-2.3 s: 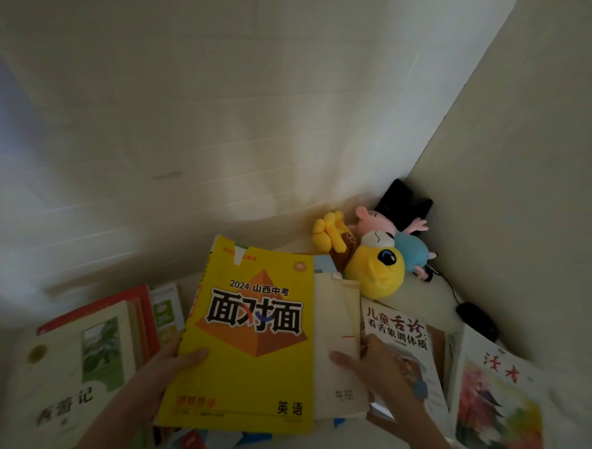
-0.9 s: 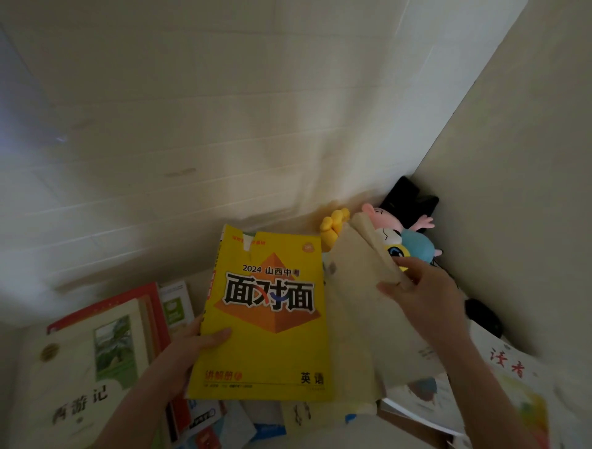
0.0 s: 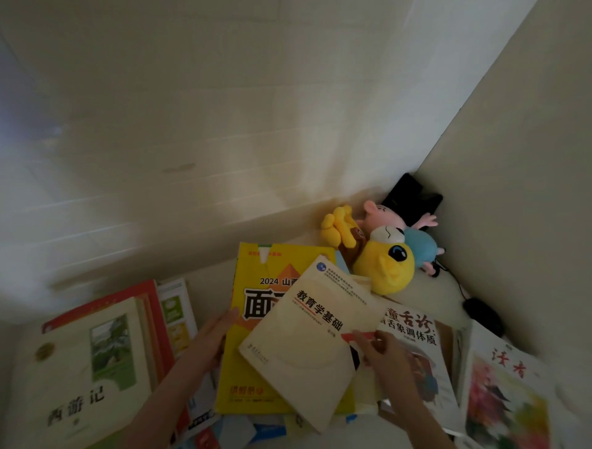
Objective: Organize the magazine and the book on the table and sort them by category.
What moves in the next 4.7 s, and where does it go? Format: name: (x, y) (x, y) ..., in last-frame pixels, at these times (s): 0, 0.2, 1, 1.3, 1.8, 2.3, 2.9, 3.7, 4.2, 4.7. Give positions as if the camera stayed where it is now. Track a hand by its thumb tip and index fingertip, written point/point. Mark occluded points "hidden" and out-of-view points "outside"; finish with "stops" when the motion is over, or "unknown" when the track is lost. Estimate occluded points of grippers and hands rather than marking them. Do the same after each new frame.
bright yellow English workbook: (264, 315) (263, 312) (330, 338) (332, 340) (318, 341) (322, 390) (326, 395) (321, 342) (323, 347) (330, 347)
white pedagogy textbook: (313, 341) (316, 340) (271, 341) (268, 340) (256, 341) (228, 378) (236, 382) hidden hidden hidden
pale yellow Modern Chinese textbook: (366, 391) (366, 391) (361, 337) (363, 337) (372, 240) (285, 337) (285, 319) (262, 337) (267, 340) (271, 340)
Reader magazine with horse cover: (341, 262) (341, 262) (341, 262) (341, 262) (341, 262) (341, 262) (341, 262) (341, 262) (345, 300) (417, 226)
left hand: (238, 311)/(244, 335) (249, 304)/(249, 304) (251, 332)/(232, 318) (243, 334)/(229, 316) (231, 333)/(219, 317) (208, 309)/(222, 335) (212, 322)/(218, 323) (240, 342)/(216, 324) (250, 335)/(222, 321) (246, 334)/(225, 324)
right hand: (354, 333)/(363, 333) (341, 333)/(359, 326) (353, 317)/(376, 308) (355, 322)/(369, 319) (385, 263)/(392, 254) (350, 343)/(348, 318) (336, 286)/(335, 274) (334, 289)/(349, 274) (354, 304)/(364, 312) (435, 272)/(438, 278)

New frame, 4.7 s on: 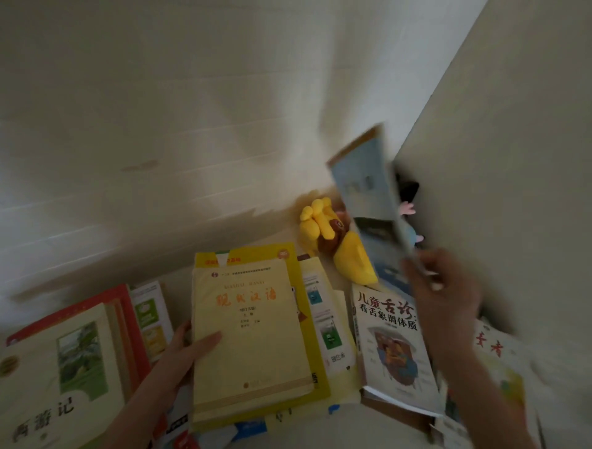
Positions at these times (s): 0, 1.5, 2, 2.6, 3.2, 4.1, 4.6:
bright yellow English workbook: (310, 341) (218, 259) (243, 247) (350, 311) (350, 311) (350, 311) (293, 252)
pale yellow Modern Chinese textbook: (250, 337) (213, 334) (237, 317) (265, 317) (265, 317) (265, 317) (282, 327)
Reader magazine with horse cover: (379, 213) (278, 325) (303, 327) (389, 338) (496, 390) (510, 392) (493, 377)
left hand: (223, 333)/(203, 324) (214, 322)/(206, 322) (257, 319)/(234, 298) (363, 314)/(359, 279) (453, 388)/(464, 370) (426, 311)/(431, 301) (268, 310)/(236, 300)
right hand: (404, 259)/(405, 265) (310, 319)/(325, 314) (336, 328)/(346, 318) (416, 353)/(423, 345) (510, 422)/(525, 424) (455, 354)/(470, 340) (297, 301)/(329, 275)

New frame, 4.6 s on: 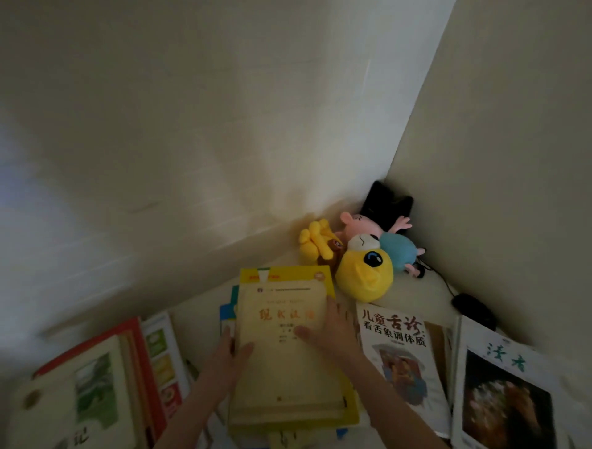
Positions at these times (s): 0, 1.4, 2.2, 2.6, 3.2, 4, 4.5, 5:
bright yellow English workbook: (287, 274) (199, 257) (191, 269) (182, 273) (205, 290) stops
pale yellow Modern Chinese textbook: (284, 350) (209, 342) (200, 355) (195, 356) (246, 410) stops
yellow classical Chinese study guide: (291, 439) (304, 366) (296, 360) (287, 319) (297, 292) (316, 317) (312, 347) (310, 369)
brown Ancient Chinese textbook: hidden hidden hidden hidden hidden (248, 358) (242, 353) (236, 348)
left hand: (264, 333)/(236, 325) (189, 334)/(154, 321) (177, 348)/(148, 337) (179, 351)/(149, 342) (221, 335)/(192, 326) (225, 326)/(236, 334) unknown
right hand: (293, 322)/(325, 294) (310, 348)/(334, 338) (304, 354)/(325, 328) (288, 302)/(311, 277) (317, 281)/(345, 262) (346, 300)/(346, 287) unknown

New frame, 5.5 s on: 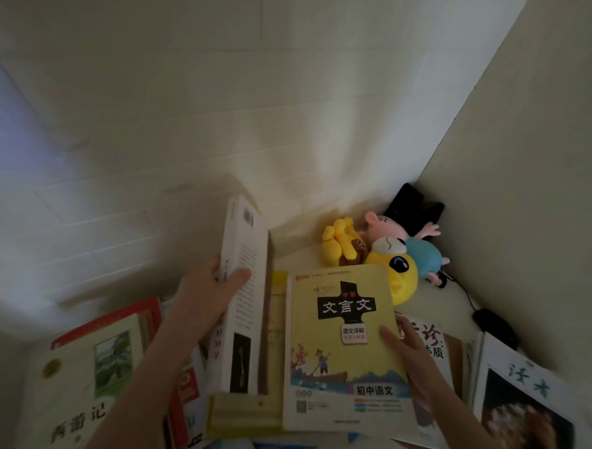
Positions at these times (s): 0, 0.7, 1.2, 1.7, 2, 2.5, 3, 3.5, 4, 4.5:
yellow classical Chinese study guide: (345, 347) (367, 348) (401, 336) (380, 263) (383, 252) (308, 325) (291, 337) (330, 277) (316, 291) (307, 297)
brown Ancient Chinese textbook: (240, 298) (279, 333) (281, 325) (291, 326) (288, 330) (233, 328) (258, 263) (329, 189) (312, 228) (306, 238)
left hand: (249, 266)/(243, 265) (332, 346)/(297, 304) (276, 389)/(303, 335) (241, 349)/(280, 339) (261, 346)/(279, 320) (247, 344)/(230, 328) (265, 321)/(238, 336) (292, 269)/(266, 245) (274, 276)/(260, 244) (277, 295)/(257, 274)
right hand: (381, 329)/(378, 319) (380, 323)/(377, 316) (414, 304)/(417, 295) (409, 242)/(403, 230) (369, 227)/(374, 215) (323, 283)/(321, 273) (312, 297)/(315, 274) (365, 276)/(361, 246) (319, 325)/(336, 285) (329, 325)/(331, 301)

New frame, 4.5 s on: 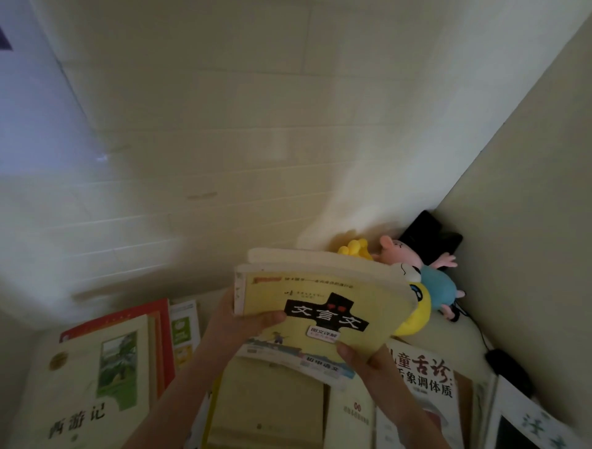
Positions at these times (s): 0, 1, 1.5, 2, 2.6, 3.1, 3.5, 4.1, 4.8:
yellow classical Chinese study guide: (319, 319) (267, 302) (243, 321) (295, 237) (306, 228) (237, 303) (231, 322) stops
brown Ancient Chinese textbook: (324, 259) (390, 321) (321, 310) (293, 318) (300, 309) (285, 358) (217, 410) stops
book bundle topped by Journey to the West: (91, 393) (91, 393) (91, 393) (91, 393) (91, 393) (91, 393) (91, 393) (77, 430) (55, 406)
left hand: (290, 314)/(272, 291) (246, 274)/(242, 275) (238, 262)/(260, 278) (273, 314)/(260, 284) (267, 307)/(250, 292) (252, 328)/(233, 302) (138, 363)/(126, 342) (65, 410)/(65, 425) (44, 414)/outside
right hand: (338, 351)/(342, 325) (422, 317)/(408, 302) (353, 299)/(349, 290) (316, 320)/(328, 281) (316, 327)/(333, 291) (296, 358)/(337, 330) (183, 371)/(197, 335) (114, 411)/(175, 354) (115, 398)/(163, 330)

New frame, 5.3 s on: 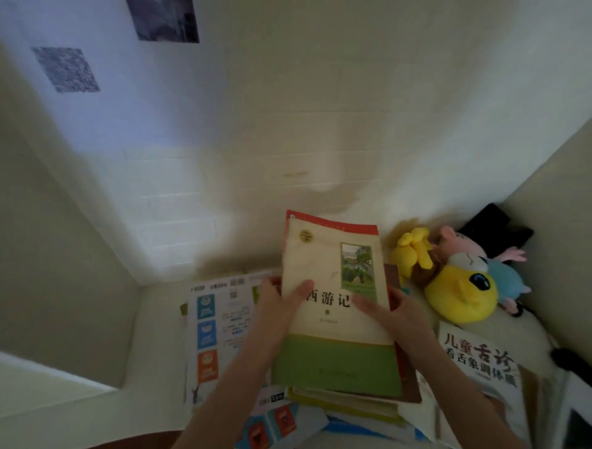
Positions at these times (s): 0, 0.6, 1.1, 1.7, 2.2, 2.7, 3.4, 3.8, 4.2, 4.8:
book bundle topped by Journey to the West: (335, 305) (373, 322) (371, 325) stops
orange magazine with colourful white back: (227, 338) (227, 338) (227, 338) (227, 338) (227, 338) (227, 338) (238, 331) (230, 332) (221, 333) (209, 324)
left hand: (311, 279)/(289, 279) (341, 317)/(308, 297) (312, 304)/(320, 304) (330, 239)/(334, 244) (322, 248)/(317, 240) (345, 300)/(311, 286) (297, 320)/(251, 288) (280, 319)/(242, 285) (245, 306)/(233, 293) (243, 300)/(234, 287)
right hand: (352, 300)/(363, 292) (385, 318)/(393, 316) (384, 322)/(389, 311) (317, 404)/(327, 321) (333, 380)/(345, 306) (387, 330)/(394, 327) (344, 304)/(350, 279) (290, 318)/(286, 301) (253, 335)/(263, 327) (247, 327)/(265, 315)

